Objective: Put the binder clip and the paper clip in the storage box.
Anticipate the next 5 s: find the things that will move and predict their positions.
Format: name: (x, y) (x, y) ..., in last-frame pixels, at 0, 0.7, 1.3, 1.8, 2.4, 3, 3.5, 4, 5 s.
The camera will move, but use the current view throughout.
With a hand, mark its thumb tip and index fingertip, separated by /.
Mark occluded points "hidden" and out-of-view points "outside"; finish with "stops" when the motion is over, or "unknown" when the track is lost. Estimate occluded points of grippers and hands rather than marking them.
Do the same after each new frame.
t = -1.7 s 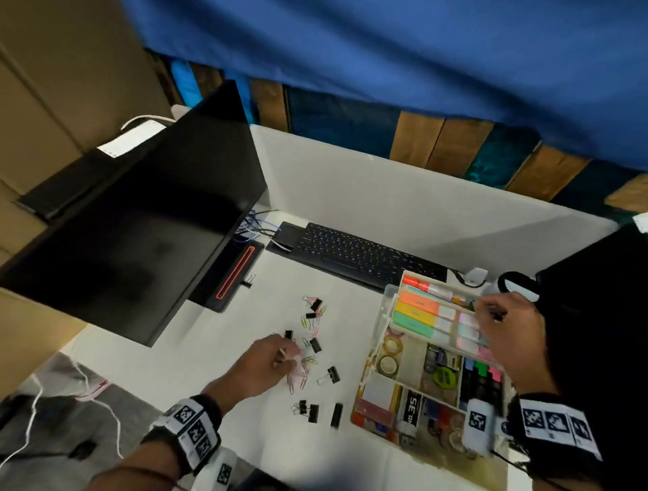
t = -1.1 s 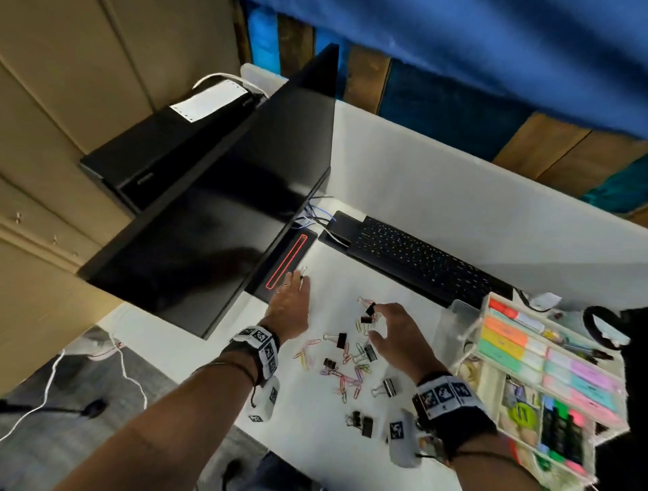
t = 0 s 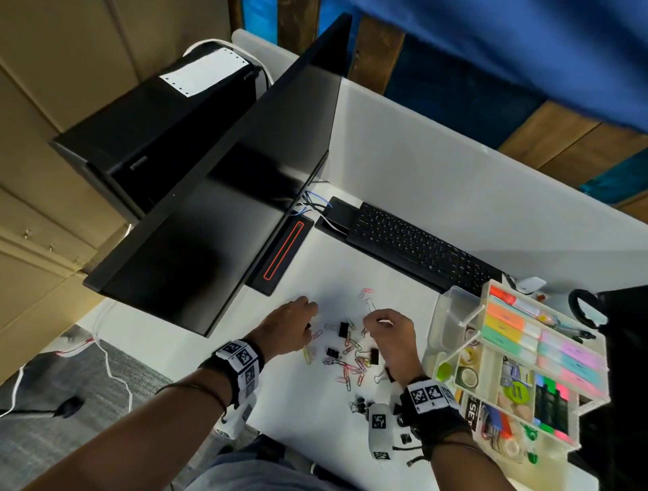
black binder clip: (309, 326) (320, 325) (433, 349) (530, 391) (531, 402) (563, 475) outside hidden hidden
black binder clip: (373, 313) (377, 321) (488, 376) (520, 397) (506, 384) (579, 480) (567, 480) hidden hidden
left hand: (307, 331)/(311, 316) (318, 332)/(315, 325) (411, 347)/(413, 341) (489, 383)/(495, 370) (486, 391)/(492, 377) (515, 449)/(510, 452) (518, 469)/(520, 474) (432, 400)/(441, 399) (349, 343)/(351, 336)
right hand: (366, 322)/(367, 324) (382, 329)/(381, 325) (471, 372)/(473, 365) (500, 394)/(501, 391) (492, 380)/(513, 409) (555, 469)/(567, 485) (568, 487)/(551, 471) (534, 467)/(521, 458) (368, 366)/(372, 356)

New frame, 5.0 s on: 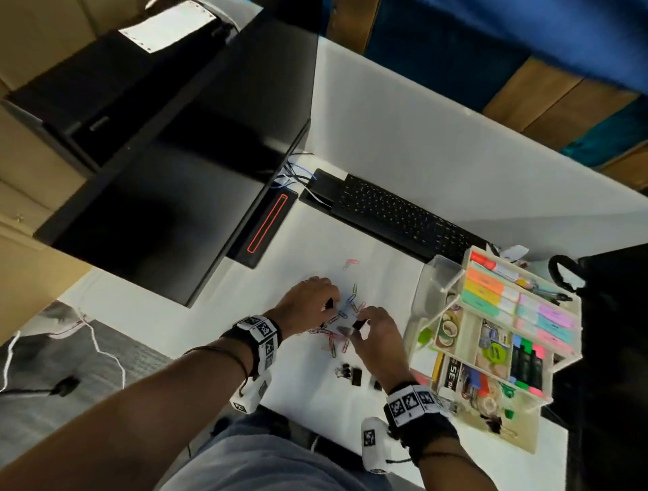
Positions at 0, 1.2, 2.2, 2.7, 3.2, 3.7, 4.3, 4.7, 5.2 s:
black binder clip: (329, 304) (519, 429) hidden hidden hidden hidden hidden hidden hidden
black binder clip: (358, 325) (514, 434) hidden hidden hidden hidden hidden hidden hidden
black binder clip: (374, 340) (374, 340) (373, 341) (368, 339) (382, 335) (394, 357) (430, 377) (455, 390) (489, 409)
small black binder clip: (345, 372) (345, 372) (345, 372) (345, 372) (345, 372) (346, 374) (334, 361) (417, 377) (503, 416)
black binder clip: (356, 377) (356, 377) (356, 377) (356, 377) (356, 377) (356, 377) (358, 383) (468, 402) (500, 426)
left hand: (333, 312)/(335, 306) (527, 441)/(524, 436) (326, 327)/(324, 310) (324, 324)/(318, 312) (331, 315)/(330, 322) (353, 389)/(343, 361) (339, 371)/(335, 356) (426, 391)/(420, 377) (519, 436)/(517, 413)
right hand: (352, 333)/(355, 324) (508, 434)/(507, 436) (393, 360)/(381, 339) (382, 345)/(370, 334) (379, 350)/(384, 338) (382, 369)/(388, 362) (370, 397)/(370, 385) (459, 421)/(474, 407) (522, 438)/(523, 426)

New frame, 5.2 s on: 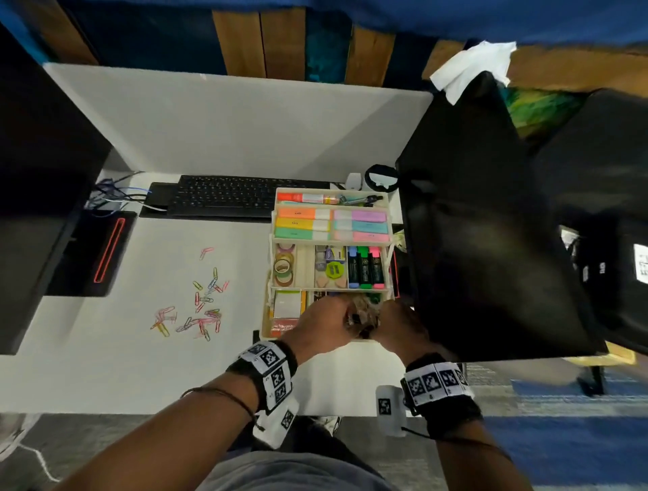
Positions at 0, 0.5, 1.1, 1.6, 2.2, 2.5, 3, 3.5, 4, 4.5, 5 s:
small black binder clip: (354, 319) (357, 333) hidden hidden hidden hidden hidden hidden hidden hidden hidden
small black rectangular stick: (256, 336) (256, 336) (256, 336) (261, 321) (268, 302) (291, 327) stops
small bunch of colored paper clips: hidden hidden hidden hidden hidden hidden hidden hidden hidden (182, 311) (160, 311)
left hand: (364, 328)/(363, 311) (360, 340)/(374, 328) (200, 329)/(207, 317) (172, 345)/(158, 305) (189, 350)/(177, 291) (187, 351)/(177, 293) (187, 351)/(177, 293) (179, 347)/(181, 312) (164, 333)/(180, 324) (164, 330)/(173, 329) (157, 321)/(159, 317)
right hand: (375, 329)/(379, 320) (387, 320)/(380, 319) (259, 343)/(256, 335) (246, 348)/(248, 330) (256, 323)/(254, 297) (317, 314)/(309, 302) (300, 323)/(293, 324) (221, 305)/(216, 295) (200, 265)/(204, 251) (211, 322)/(201, 313) (208, 297)/(204, 303)

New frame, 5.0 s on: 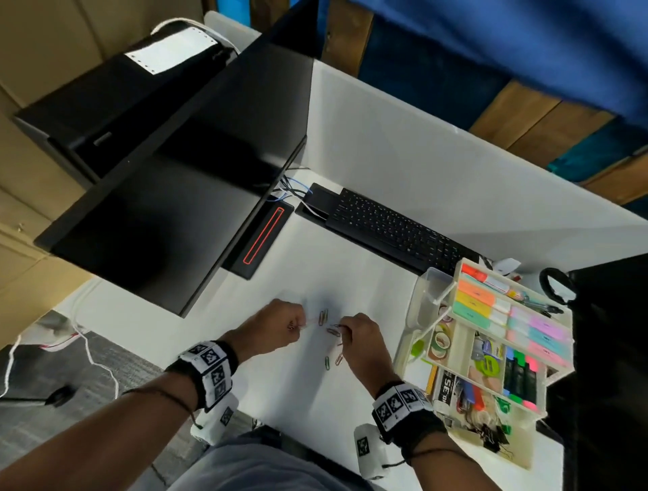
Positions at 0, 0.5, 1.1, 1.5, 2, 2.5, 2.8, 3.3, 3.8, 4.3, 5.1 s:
bunch of colored paper clips: (339, 330) (456, 325) (475, 343) (459, 351) stops
small bunch of colored paper clips: (302, 324) (332, 330) (368, 364) (435, 361) (476, 357) hidden hidden hidden hidden hidden hidden
few colored paper clips: hidden hidden hidden (332, 322) (332, 322) (332, 322) (326, 320) (312, 322) (299, 324) (295, 329) (354, 330)
few colored paper clips: hidden hidden hidden hidden (332, 334) (332, 334) (332, 334) (332, 334) (321, 342) (322, 342) (455, 356)
left hand: (294, 332)/(300, 330) (340, 336)/(346, 337) (374, 370)/(382, 377) (437, 367)/(447, 371) (470, 364)/(469, 362) (305, 343)/(309, 314) (332, 345)/(322, 309) (303, 337)/(307, 335) (295, 326)/(287, 328) (294, 333)/(286, 330) (341, 339)/(342, 342)
right hand: (346, 329)/(339, 332) (467, 333)/(464, 326) (480, 350)/(477, 342) (475, 368)/(479, 351) (496, 405)/(496, 399) (390, 372)/(385, 363) (343, 361)/(355, 342) (323, 364)/(339, 328) (329, 341)/(325, 342) (327, 346)/(331, 344) (450, 358)/(457, 358)

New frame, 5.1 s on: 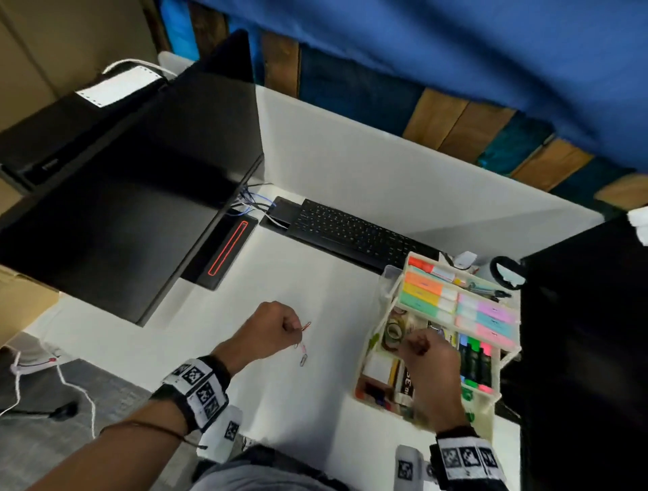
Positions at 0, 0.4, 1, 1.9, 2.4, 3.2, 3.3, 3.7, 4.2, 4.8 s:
few colored paper clips: (305, 326) (417, 336) hidden hidden hidden hidden hidden hidden hidden hidden
few colored paper clips: (405, 344) (429, 360) hidden hidden hidden hidden hidden hidden hidden hidden
left hand: (296, 337)/(295, 340) (413, 347)/(411, 350) (368, 325)/(373, 325) (271, 363)/(265, 357) (274, 339)/(270, 344) (275, 343)/(261, 351) (283, 339)/(269, 350) (389, 339)/(386, 342) (419, 349)/(415, 348) (290, 343)/(287, 333)
right hand: (401, 347)/(404, 346) (431, 365)/(435, 373) (424, 369)/(425, 368) (299, 346)/(300, 345) (305, 344)/(301, 329) (315, 351)/(315, 352) (336, 342)/(335, 341) (424, 348)/(421, 338) (449, 375)/(446, 362) (315, 358)/(313, 343)

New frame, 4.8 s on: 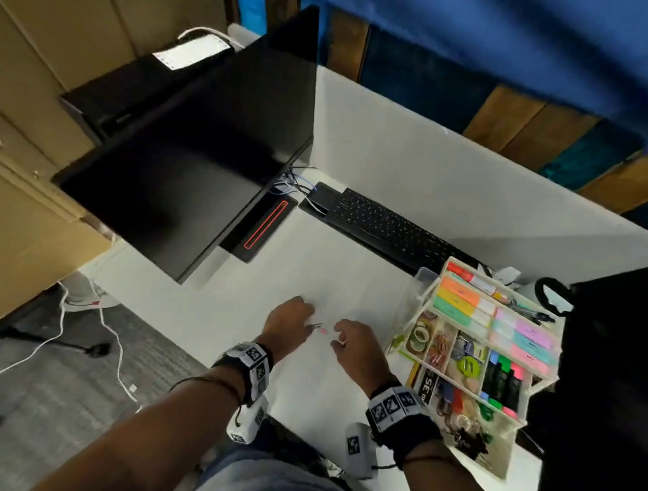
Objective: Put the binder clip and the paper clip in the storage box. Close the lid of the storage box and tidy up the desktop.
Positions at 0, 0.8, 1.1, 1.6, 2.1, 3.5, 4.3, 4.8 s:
clear plastic tiered storage box: (476, 359) (476, 359) (476, 359) (476, 359) (476, 359) (463, 371) (431, 330) (430, 335)
left hand: (312, 327)/(310, 316) (312, 331)/(306, 321) (321, 322)/(301, 328) (441, 351)/(427, 354) (440, 352)/(436, 360) (426, 292)/(426, 291) (375, 306)/(401, 271) (364, 337)/(381, 297)
right hand: (335, 345)/(335, 330) (316, 340)/(326, 340) (334, 338)/(342, 342) (440, 359)/(450, 372) (452, 364)/(454, 373) (534, 432)/(531, 424) (475, 384)/(470, 383) (523, 392)/(498, 381)

